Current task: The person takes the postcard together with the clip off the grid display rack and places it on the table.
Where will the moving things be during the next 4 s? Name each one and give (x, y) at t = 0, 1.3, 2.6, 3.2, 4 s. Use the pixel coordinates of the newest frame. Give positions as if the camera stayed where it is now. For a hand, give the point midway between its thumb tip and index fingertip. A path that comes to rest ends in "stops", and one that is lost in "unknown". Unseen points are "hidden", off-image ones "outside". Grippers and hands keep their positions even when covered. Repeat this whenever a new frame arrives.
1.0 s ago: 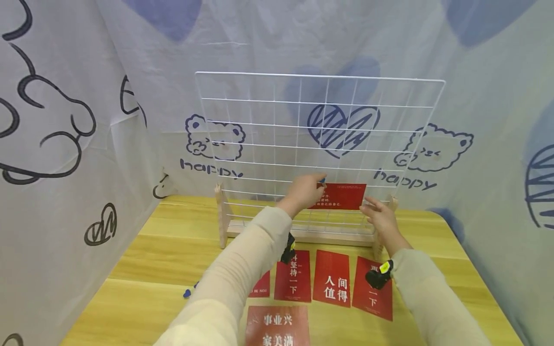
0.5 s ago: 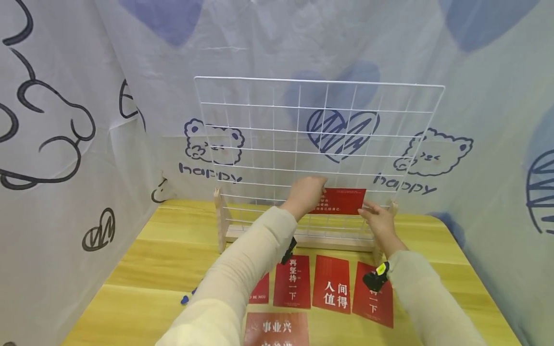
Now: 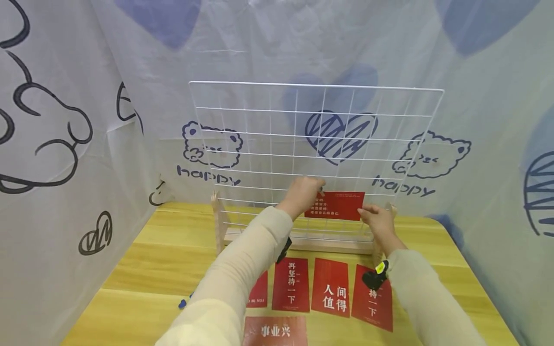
red postcard with small white text: (334, 205) (331, 215) (335, 240) (335, 253) (340, 282)
small clip with blue heart: (321, 190) (302, 194) (284, 219) (281, 237) (260, 264)
left hand: (313, 188) (298, 190) (282, 215) (278, 233) (257, 255)
right hand: (354, 206) (351, 217) (354, 245) (355, 259) (355, 285)

